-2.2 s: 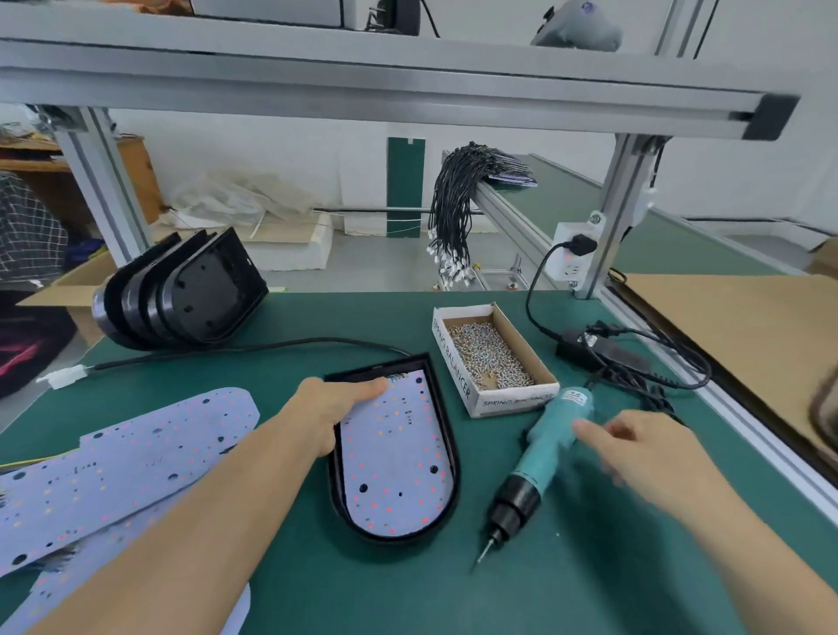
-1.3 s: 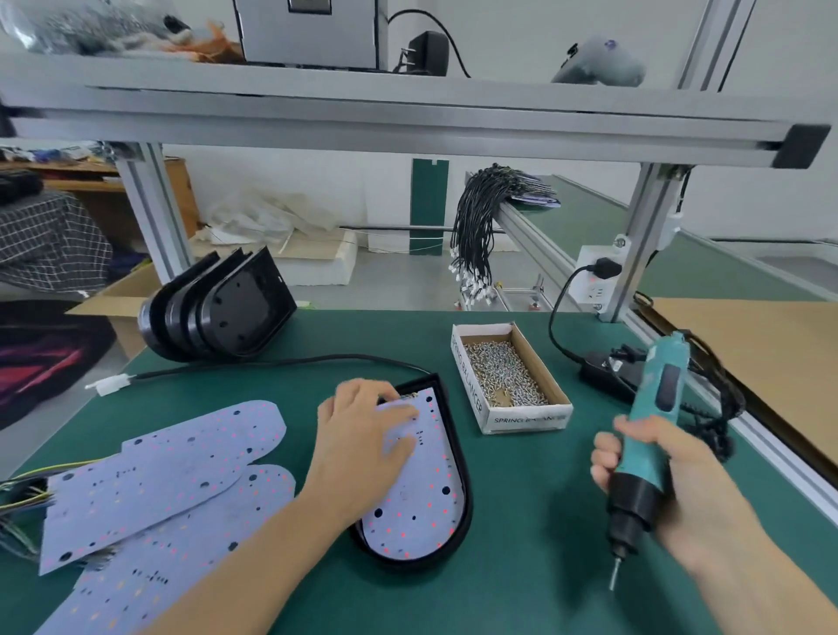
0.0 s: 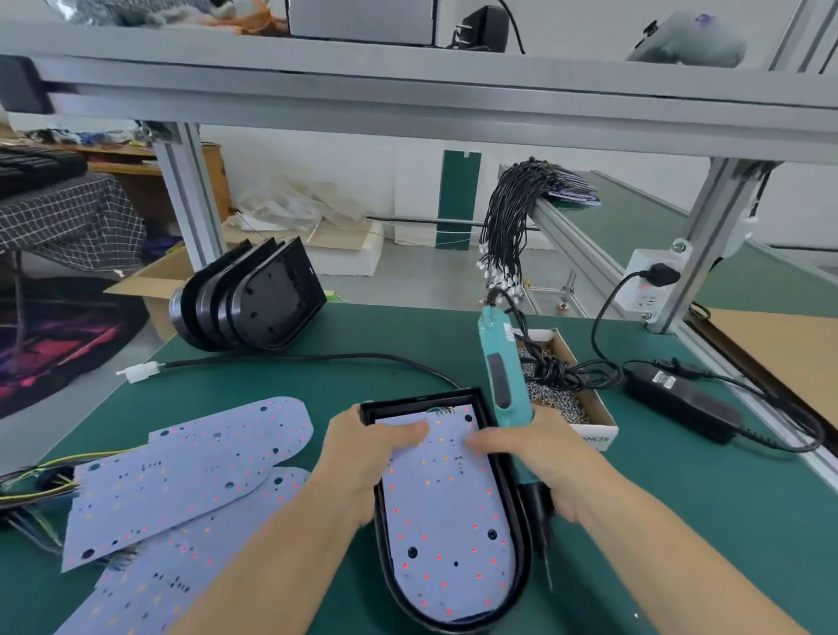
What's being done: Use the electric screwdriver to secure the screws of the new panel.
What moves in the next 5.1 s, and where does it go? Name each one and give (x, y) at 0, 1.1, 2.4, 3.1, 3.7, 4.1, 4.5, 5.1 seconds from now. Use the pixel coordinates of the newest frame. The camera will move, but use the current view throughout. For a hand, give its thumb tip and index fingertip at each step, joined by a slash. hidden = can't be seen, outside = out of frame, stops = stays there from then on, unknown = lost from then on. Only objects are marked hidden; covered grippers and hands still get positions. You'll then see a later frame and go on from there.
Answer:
teal electric screwdriver: (515, 422) (578, 397) (787, 336) (801, 332) (704, 300) (692, 298) (689, 299) (683, 302)
black housing with white LED panel: (446, 508) (418, 476) (411, 477) stops
left hand: (428, 436)/(419, 420) (382, 425)/(373, 442) (549, 370)/(558, 378) (560, 367)/(568, 352) (477, 404)/(471, 377) (472, 410)/(469, 383) (469, 411)/(466, 383) (464, 415)/(462, 388)
right hand: (461, 446)/(468, 429) (526, 376)/(538, 392) (698, 330)/(735, 346) (708, 320)/(742, 343) (652, 250)/(668, 282) (632, 252)/(661, 289) (626, 253)/(662, 294) (603, 265)/(642, 297)

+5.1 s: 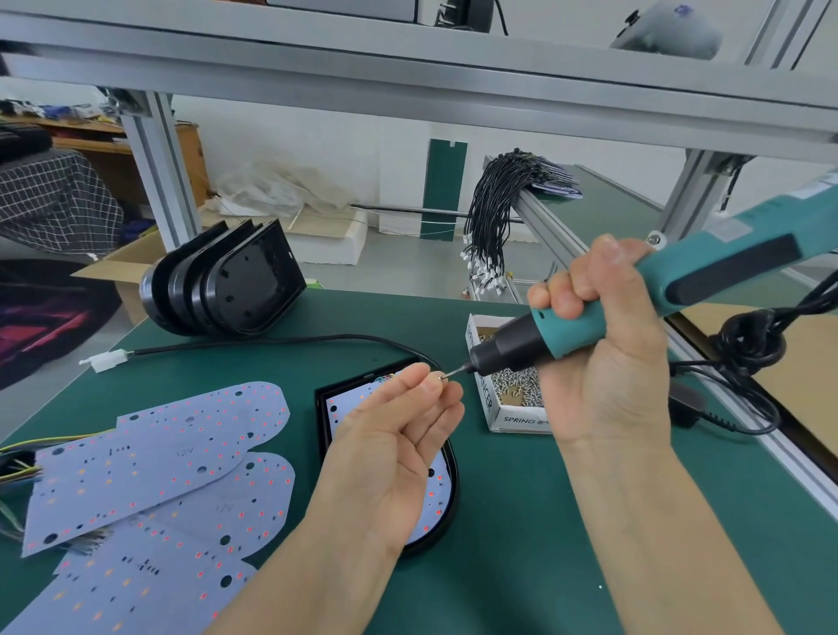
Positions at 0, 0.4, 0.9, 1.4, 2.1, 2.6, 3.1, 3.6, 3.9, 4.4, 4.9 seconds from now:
teal electric screwdriver: (651, 284) (641, 307) (578, 372) (530, 377) (502, 361) (500, 353) (533, 354) (539, 338) (544, 335) (538, 358) (564, 358)
black housing with white LED panel: (388, 457) (388, 457) (387, 455) (403, 455) (405, 455) (404, 454) (393, 455) stops
small silver screw: (443, 377) (441, 378) (418, 479) (405, 500) (403, 500) hidden hidden hidden hidden hidden hidden
left hand: (439, 395)/(438, 370) (437, 391)/(437, 363) (369, 426)/(308, 462) (390, 425)/(332, 430) (392, 424)/(336, 432) (396, 423)/(338, 431) (372, 439)/(374, 418) (436, 494)/(427, 472) (410, 491)/(406, 474) (385, 509)/(346, 515) (372, 501)/(365, 501)
right hand: (577, 248)/(612, 279) (603, 259)/(608, 301) (510, 353)/(540, 379) (464, 372)/(495, 389) (424, 373)/(459, 382) (427, 377)/(454, 380) (460, 363)/(490, 369) (462, 335)/(497, 353) (466, 332)/(504, 353) (456, 362)/(492, 374) (489, 357)/(522, 374)

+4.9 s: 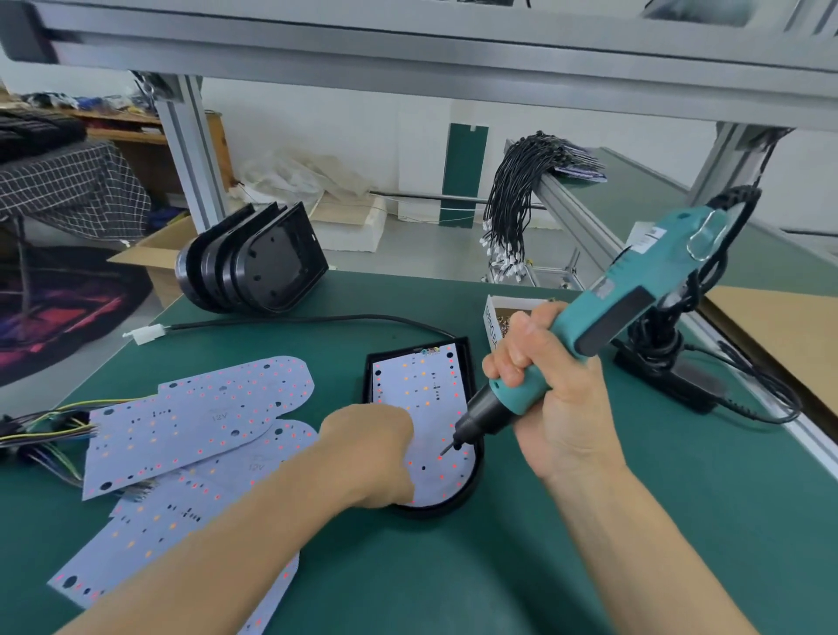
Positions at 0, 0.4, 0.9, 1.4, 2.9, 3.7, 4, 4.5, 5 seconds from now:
teal electric screwdriver: (580, 327) (575, 318) (592, 298) (599, 287) (573, 339) (527, 333) (515, 326) (511, 334) (568, 326)
black housing with white LED panel: (423, 424) (423, 424) (423, 424) (423, 424) (428, 423) (437, 424) (437, 425) (437, 424) (439, 417)
small silver screw: hidden hidden (410, 403) (422, 393) (433, 446) (431, 458) (430, 458) (430, 460) hidden
left hand: (393, 466)/(386, 464) (387, 399)/(396, 404) (404, 399)/(407, 381) (419, 410)/(424, 390) (418, 397)/(366, 409) (427, 398)/(387, 394) (427, 405)/(401, 402) (429, 405)/(389, 400) (423, 402)/(395, 405)
right hand: (506, 327)/(538, 343) (502, 316)/(535, 335) (527, 275)/(553, 305) (534, 260)/(560, 294) (511, 330)/(540, 351) (454, 354)/(483, 359) (506, 333)/(468, 341) (464, 381)/(461, 360) (596, 329)/(526, 343)

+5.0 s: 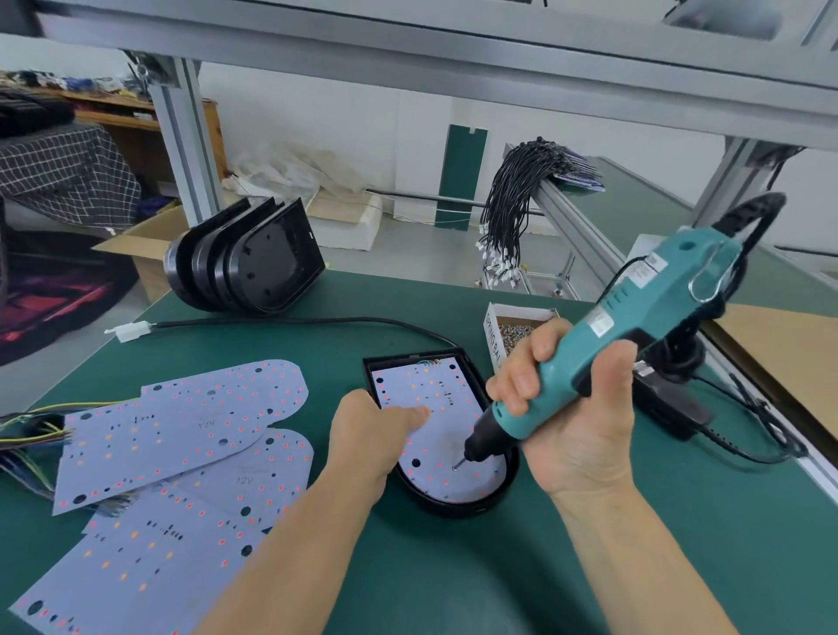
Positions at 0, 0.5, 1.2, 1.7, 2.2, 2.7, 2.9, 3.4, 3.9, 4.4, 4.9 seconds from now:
teal electric screwdriver: (592, 348) (650, 315) (540, 365) (523, 351) (518, 360) (725, 292) (762, 290) (759, 302) (745, 299) (722, 294) (621, 279)
black housing with white LED panel: (439, 429) (439, 426) (438, 441) (435, 443) (425, 453) (409, 459) (414, 453) stops
small silver screw: hidden hidden (451, 498) (443, 499) (440, 505) (425, 506) (431, 501) stops
small silver screw: hidden hidden hidden hidden hidden hidden hidden hidden hidden (502, 316) (466, 339)
left hand: (421, 413)/(391, 415) (422, 399)/(388, 404) (430, 435)/(406, 385) (411, 366)/(414, 389) (393, 378)/(393, 387) (381, 415)/(323, 358) (454, 354)/(456, 335) (521, 366)/(530, 377) (526, 361)/(539, 367) (505, 320)/(513, 309) (409, 341)/(405, 323)
right hand: (628, 356)/(542, 362) (728, 318)/(589, 319) (476, 360)/(506, 361) (463, 371)/(510, 359) (463, 368)/(475, 351) (653, 290)/(688, 289) (686, 283)/(724, 290) (685, 288)/(722, 307) (673, 281)/(706, 304) (657, 271)/(689, 293) (597, 245)/(596, 274)

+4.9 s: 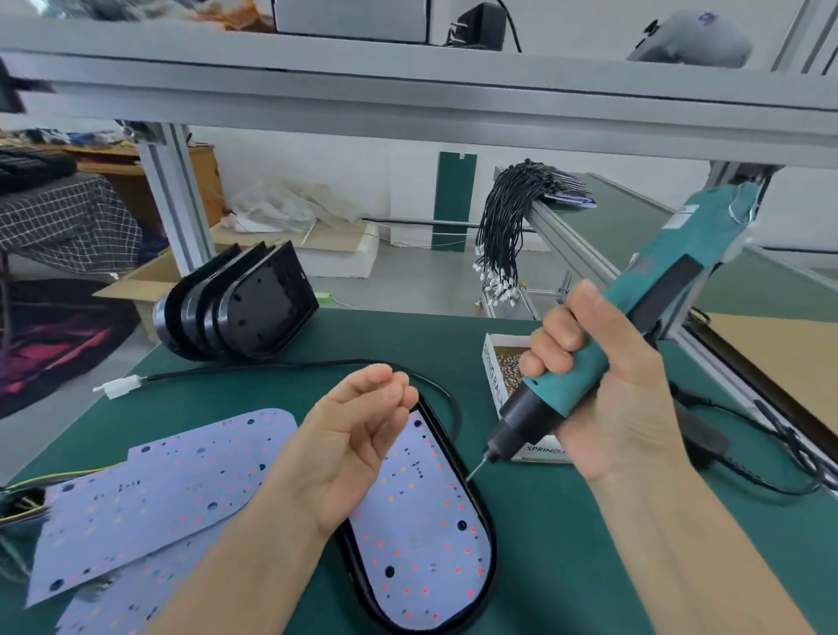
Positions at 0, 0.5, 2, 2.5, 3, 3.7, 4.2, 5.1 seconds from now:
teal electric screwdriver: (613, 325) (623, 310) (626, 326) (621, 329) (588, 338) (568, 339) (536, 327) (657, 303)
black housing with white LED panel: (411, 513) (411, 513) (411, 513) (409, 516) (436, 511) stops
small silver screw: (433, 567) (433, 567) (433, 567) (433, 567) (445, 563) (446, 563) (446, 560) (452, 554)
small silver screw: (459, 387) (409, 428) (431, 425) (438, 430) (456, 431) (466, 441) (462, 445) hidden
left hand: (399, 393)/(393, 374) (416, 426)/(410, 432) (429, 427)/(441, 427) (357, 420)/(347, 449) (405, 476)/(367, 446) (402, 479)/(399, 465) (404, 478)/(401, 464) (400, 482)/(393, 466)
right hand: (584, 292)/(587, 317) (598, 260)/(601, 301) (584, 280)/(594, 320) (574, 288)/(595, 329) (527, 312)/(557, 344) (508, 327)/(537, 346) (510, 331)/(502, 331) (689, 269)/(636, 282)

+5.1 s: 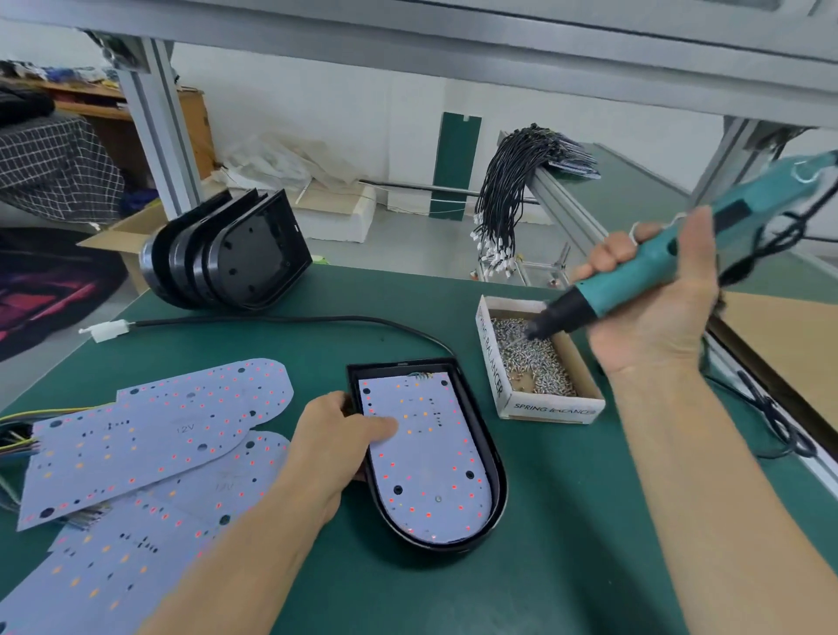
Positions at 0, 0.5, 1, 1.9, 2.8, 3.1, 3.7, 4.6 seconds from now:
teal electric screwdriver: (661, 257) (754, 276) (768, 289) (612, 266) (554, 265) (556, 262) (554, 261) (553, 271)
small silver screw: hidden hidden hidden (400, 368) (379, 380) (381, 379) (380, 380) (387, 369)
left hand: (390, 430)/(384, 416) (536, 356)/(539, 363) (520, 355)/(526, 364) (394, 367)/(409, 361) (373, 392)/(387, 379) (380, 394)/(392, 381) (381, 391)/(391, 378) (372, 381)/(392, 371)
right hand: (699, 217)/(641, 237) (751, 228)/(717, 262) (757, 245)/(735, 274) (541, 238)/(582, 245) (487, 239)/(521, 264) (487, 238)/(527, 258) (487, 239)/(525, 260) (582, 254)/(520, 254)

